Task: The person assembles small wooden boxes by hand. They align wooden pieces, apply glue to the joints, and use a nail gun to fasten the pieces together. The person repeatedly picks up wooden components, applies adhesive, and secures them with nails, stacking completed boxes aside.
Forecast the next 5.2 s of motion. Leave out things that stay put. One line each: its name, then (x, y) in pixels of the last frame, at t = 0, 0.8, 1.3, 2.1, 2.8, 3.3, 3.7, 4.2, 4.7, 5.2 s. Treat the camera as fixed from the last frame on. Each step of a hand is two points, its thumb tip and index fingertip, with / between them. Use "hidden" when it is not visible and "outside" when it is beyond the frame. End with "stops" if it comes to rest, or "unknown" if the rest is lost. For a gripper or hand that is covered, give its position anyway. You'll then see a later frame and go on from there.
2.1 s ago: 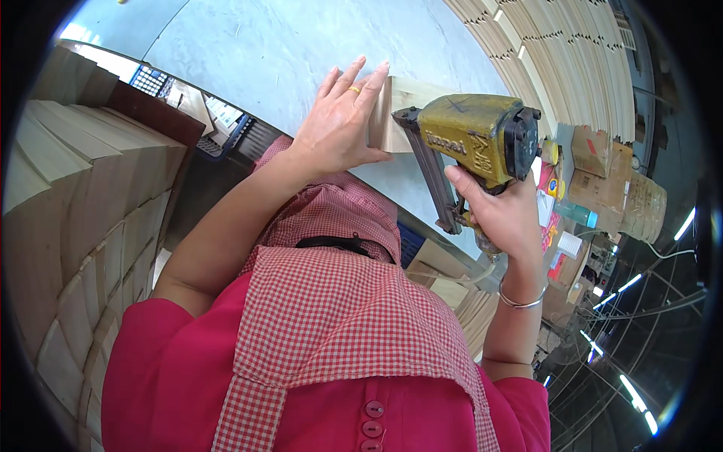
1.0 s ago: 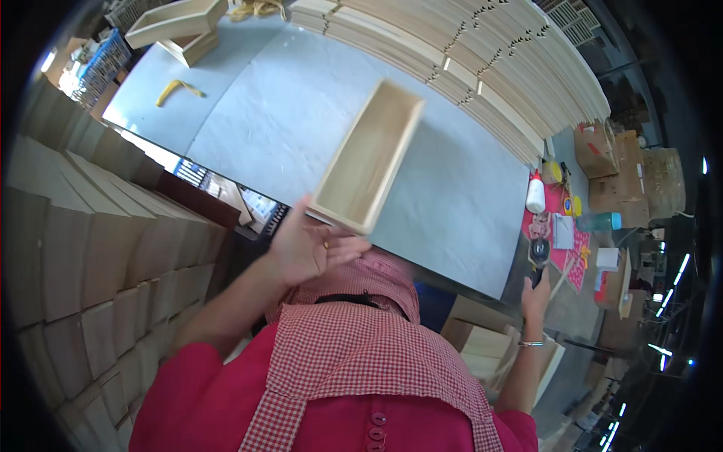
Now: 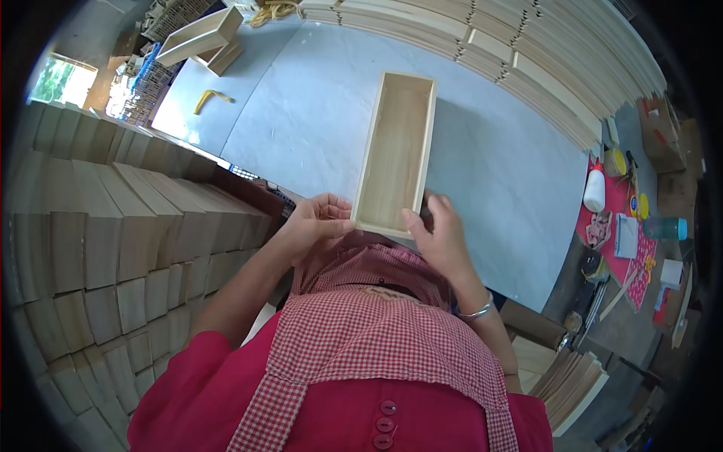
bunch of grooved wooden strips: hidden hidden hidden (478, 43) (478, 43) (478, 43) (478, 43) (481, 44) (475, 54) (403, 186)
right hand: (410, 211)/(425, 188) (345, 205)/(326, 155) (324, 227)/(313, 201) (450, 167)/(456, 145) (585, 124)/(585, 143) (593, 123)/(588, 141) (590, 125)/(586, 141) (590, 121)/(590, 140) (602, 143)/(597, 162) (592, 221)/(590, 235)

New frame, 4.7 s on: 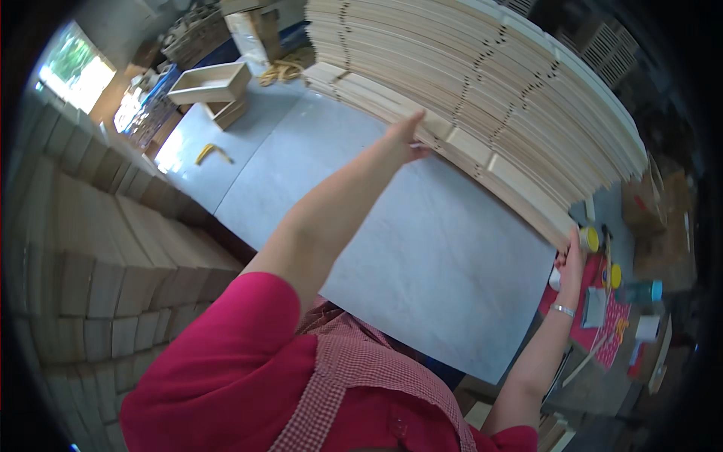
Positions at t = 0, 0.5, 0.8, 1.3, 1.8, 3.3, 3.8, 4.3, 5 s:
bunch of grooved wooden strips: (458, 145) (379, 262) (370, 298) (339, 297) (308, 286) (308, 282) (347, 285) (348, 261) (427, 213)
pink wiping rag: (564, 303) (564, 303) (564, 303) (588, 271) (266, 211) (290, 136) (366, 225) (574, 297) (574, 297)
left hand: (419, 110)/(411, 124) (342, 232)/(346, 232) (336, 278)/(340, 278) (337, 301)/(344, 291) (336, 308)/(344, 288) (326, 305)/(333, 285) (311, 273)/(319, 266) (309, 241)/(313, 243) (364, 226)/(366, 214)
right hand: (574, 224)/(567, 242) (554, 301)/(553, 312) (570, 262)/(579, 258) (578, 267)/(587, 262) (282, 212)/(266, 207) (295, 160)/(278, 152) (372, 239)/(359, 235) (519, 279)/(549, 262) (490, 270)/(505, 245)

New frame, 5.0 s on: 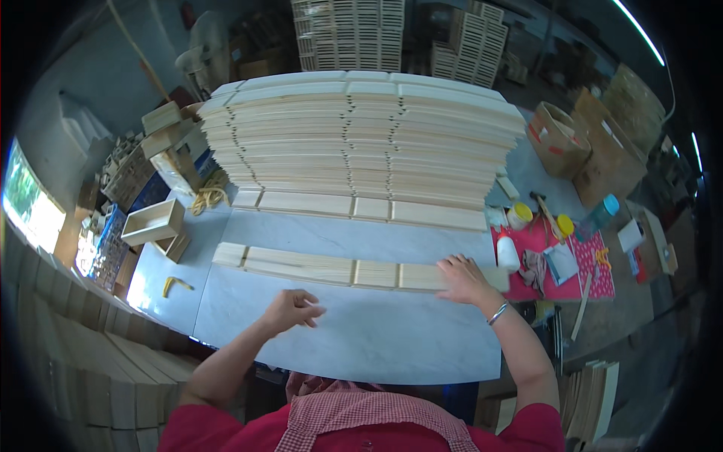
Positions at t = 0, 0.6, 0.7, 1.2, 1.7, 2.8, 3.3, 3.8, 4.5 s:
bunch of grooved wooden strips: (359, 273) (357, 263) (355, 257) (384, 261) (385, 271) (369, 298) (363, 302) stops
left hand: (314, 304)/(313, 295) (256, 262)/(257, 241) (242, 258)/(242, 236) (261, 279)/(260, 250) (257, 298)/(252, 268) (244, 321)/(231, 297) (236, 301)/(214, 281) (225, 284)/(210, 272) (237, 259)/(224, 253)
right hand: (440, 293)/(441, 266) (440, 285)/(444, 266) (433, 281)/(436, 264) (433, 295)/(438, 274) (433, 317)/(441, 295) (454, 356)/(471, 340) (499, 337)/(506, 333) (500, 321)/(508, 319) (499, 295)/(507, 293)

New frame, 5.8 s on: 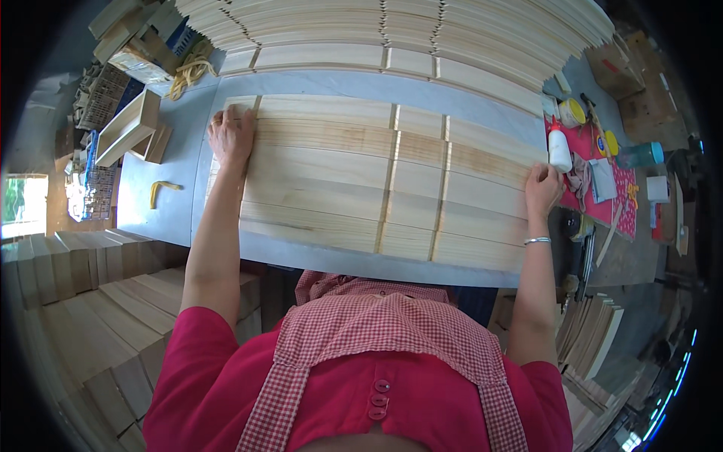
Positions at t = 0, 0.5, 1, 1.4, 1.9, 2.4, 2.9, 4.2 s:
bunch of grooved wooden strips: (382, 175) (384, 179) (384, 177) (391, 168) (385, 161) stops
white glue bottle with red nozzle: (558, 149) (558, 149) (558, 149) (558, 149) (558, 149) (569, 144) (477, 131) (481, 180)
left hand: (250, 114)/(232, 106) (252, 115)/(231, 109) (383, 245)/(393, 192) (399, 249)/(411, 203) (398, 242)/(409, 196) (401, 239)/(409, 194) unknown
right hand: (537, 165)/(547, 166) (538, 167)/(549, 169) (465, 133)/(476, 119) (421, 117)/(430, 109) (497, 123)/(516, 113) (563, 143)/(574, 153) (482, 124)/(494, 133) (492, 179)/(493, 179)

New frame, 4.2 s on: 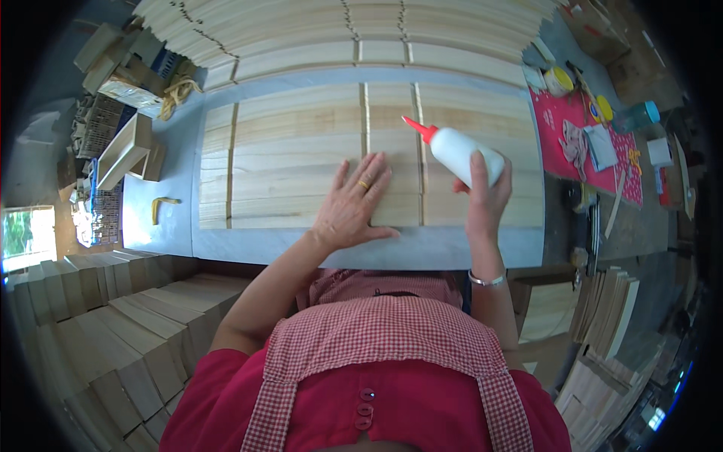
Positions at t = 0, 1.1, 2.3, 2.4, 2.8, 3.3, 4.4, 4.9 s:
pink wiping rag: (574, 147) (574, 147) (474, 122) (461, 142) (574, 122) (560, 146) stops
white glue bottle with red nozzle: (463, 155) (419, 227) (426, 174) (428, 175) (425, 192) (350, 199) (273, 104) (267, 156)
left hand: (395, 233)/(386, 170) (357, 226)/(347, 168) (437, 199)/(418, 174) (447, 195)/(430, 170) (438, 218)/(429, 186) (332, 189)/(350, 165) (226, 224)/(213, 209) (221, 223)/(202, 209)
right hand: (474, 152)/(479, 154) (422, 223)/(438, 216) (495, 128)/(499, 120) (467, 139)/(471, 136) (577, 121)/(579, 125) (354, 231)/(368, 186) (263, 100)/(290, 89) (258, 155)/(282, 136)

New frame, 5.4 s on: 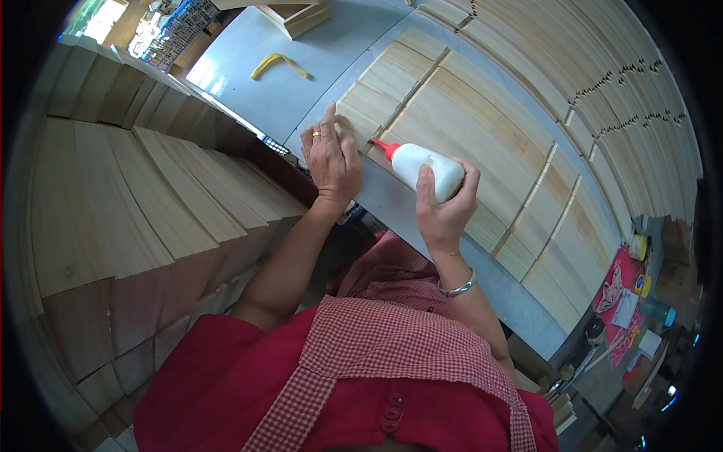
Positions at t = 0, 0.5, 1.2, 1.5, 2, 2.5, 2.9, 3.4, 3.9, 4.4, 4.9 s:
white glue bottle with red nozzle: (425, 171) (471, 129) (350, 76) (364, 52) (393, 22) (407, 9) (419, 4) (449, 7) (607, 206) (619, 254) (623, 268)
left hand: (343, 138)/(333, 106) (318, 136)/(311, 111) (323, 139)/(307, 115) (323, 142)/(307, 115) (323, 144)/(309, 117) (323, 144)/(311, 119) (324, 145)/(313, 120) (324, 143)/(313, 122) (312, 123)/(300, 108) (338, 172)/(329, 151) (353, 173)/(352, 146)
right hand: (423, 167)/(454, 160) (485, 136)/(488, 126) (333, 73)/(341, 50) (347, 50)/(353, 29) (379, 14)/outside (394, 2)/outside outside outside (605, 216)/(615, 218) (618, 254)/(623, 265) (600, 301)/(610, 303)

